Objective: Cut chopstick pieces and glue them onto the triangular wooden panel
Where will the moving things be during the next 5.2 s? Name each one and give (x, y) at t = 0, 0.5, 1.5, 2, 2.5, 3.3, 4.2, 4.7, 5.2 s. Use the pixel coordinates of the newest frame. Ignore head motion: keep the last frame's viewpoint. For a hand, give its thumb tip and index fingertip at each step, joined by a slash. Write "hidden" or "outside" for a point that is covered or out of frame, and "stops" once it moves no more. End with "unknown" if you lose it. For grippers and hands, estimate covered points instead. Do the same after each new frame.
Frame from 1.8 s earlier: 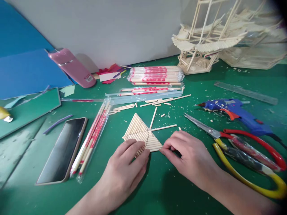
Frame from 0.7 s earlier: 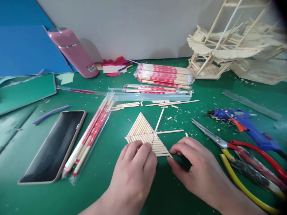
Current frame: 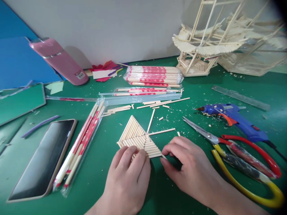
left hand: (146, 162)/(151, 159) (145, 161)/(151, 161) (142, 162)/(145, 154) (141, 158)/(148, 157) (143, 160)/(147, 157) (137, 165)/(142, 156) (144, 155)/(147, 153) (142, 164)/(145, 150) (117, 158)/(124, 158)
right hand: (167, 157)/(164, 158) (166, 156)/(165, 159) (164, 159)/(164, 153) (161, 159)/(161, 158) (161, 157)/(161, 159) (164, 157)/(162, 152) (253, 150)/(259, 141) (232, 125)/(238, 119) (241, 129)/(244, 120)

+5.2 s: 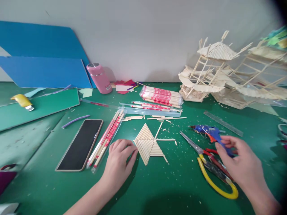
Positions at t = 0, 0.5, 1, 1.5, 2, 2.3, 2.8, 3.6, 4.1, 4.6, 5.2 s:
long bare wooden chopstick piece: (159, 118) (159, 118) (166, 132) (177, 152) (180, 152) (181, 152) (176, 174) (170, 166) (166, 163) (166, 162) (165, 160)
left hand: (136, 150)/(139, 151) (140, 121)/(141, 124) (155, 119)/(154, 114) (166, 177)/(168, 177) (173, 177)/(173, 184) (170, 168)/(170, 175) (156, 176)/(153, 191) (145, 153)/(149, 153) (144, 154)/(151, 153) stops
right hand: (216, 144)/(220, 139) (178, 162)/(179, 168) (175, 163)/(178, 170) (177, 154)/(172, 154) (182, 148)/(176, 149) (185, 148)/(177, 149) (207, 158)/(207, 164) (174, 166)/(169, 164) (169, 162)/(166, 159) stops

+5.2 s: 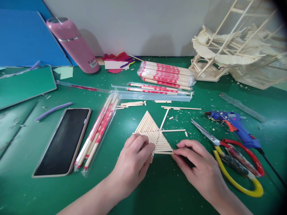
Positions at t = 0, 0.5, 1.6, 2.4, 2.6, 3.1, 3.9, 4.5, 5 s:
long bare wooden chopstick piece: (171, 153) (174, 152) (174, 152) (176, 152) (175, 151) (175, 151) (175, 152) (176, 152) (185, 164)
left hand: (149, 151)/(158, 150) (153, 152)/(158, 153) (154, 152)/(157, 154) (154, 151)/(162, 149) (154, 151)/(161, 150) (153, 151)/(160, 150) (153, 151)/(160, 151) (154, 152)/(159, 150) (182, 168)/(184, 161)
right hand: (178, 156)/(175, 154) (180, 154)/(176, 152) (181, 155)/(176, 152) (182, 155)/(176, 153) (181, 155)/(176, 153) (181, 155)/(176, 153) (181, 155)/(176, 154) (181, 154)/(177, 155) (195, 168)/(191, 169)

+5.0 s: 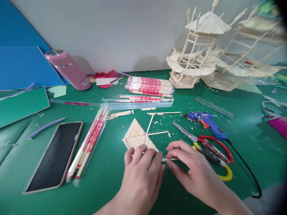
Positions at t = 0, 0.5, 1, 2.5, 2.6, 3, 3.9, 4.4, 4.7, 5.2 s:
long bare wooden chopstick piece: (164, 160) (169, 168) (153, 144) (161, 131) (162, 131) (165, 133) (168, 135) (168, 134) (169, 138) (167, 137)
scissors with red and yellow handles: (198, 142) (198, 142) (198, 142) hidden (178, 152) (178, 153) (179, 156) (179, 159) (180, 160) (181, 161)
left hand: (161, 163)/(164, 158) (162, 174)/(167, 175) (150, 154)/(152, 158) (155, 136)/(160, 144) (155, 137)/(160, 145) (156, 139)/(160, 148) (156, 142)/(161, 150) (157, 140)/(160, 152) (162, 141)/(166, 154) (163, 140)/(164, 153)
right hand: (172, 162)/(169, 163) (176, 171)/(171, 172) (223, 157)/(229, 165) unknown

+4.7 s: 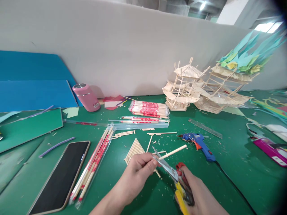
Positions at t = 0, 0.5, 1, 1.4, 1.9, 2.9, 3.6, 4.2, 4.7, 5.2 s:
left hand: (160, 159)/(164, 171) (161, 158)/(162, 170) (162, 160)/(162, 168) (161, 159)/(160, 168) (160, 160)/(158, 170) (160, 159)/(158, 169) (160, 159)/(157, 172) (160, 157)/(158, 168) stops
right hand: (178, 201)/(175, 182) (176, 200)/(175, 182) (177, 200)/(174, 177) (177, 203)/(174, 185) (177, 204)/(174, 185) (177, 203)/(175, 181) (170, 194)/(171, 185) (176, 201)/(173, 184) (171, 198)/(172, 186) (171, 199)/(172, 185)

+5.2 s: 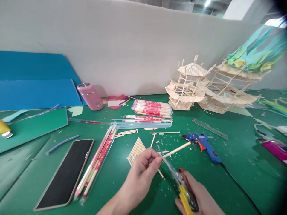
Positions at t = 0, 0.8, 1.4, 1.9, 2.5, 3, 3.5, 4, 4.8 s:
long bare wooden chopstick piece: (169, 155) (168, 155) (170, 156) (171, 158) (170, 158) (169, 157) (161, 148) (179, 167) (162, 198)
scissors with red and yellow handles: (181, 183) (182, 185) (182, 186) (184, 185) (184, 186) (183, 185) (191, 182) (197, 180) (208, 177)
left hand: (164, 156)/(160, 167) (163, 157)/(160, 167) (163, 158)/(160, 170) (163, 159)/(161, 170) (164, 160)/(161, 171) (164, 159)/(162, 170) (157, 156)/(156, 165) (171, 169)/(171, 180) (157, 208)/outside
right hand: (174, 199)/(175, 185) (174, 195)/(176, 187) (175, 193)/(177, 188) (177, 201)/(177, 185) (177, 205)/(178, 187) (178, 202)/(178, 185) (186, 197)/(186, 178) unknown

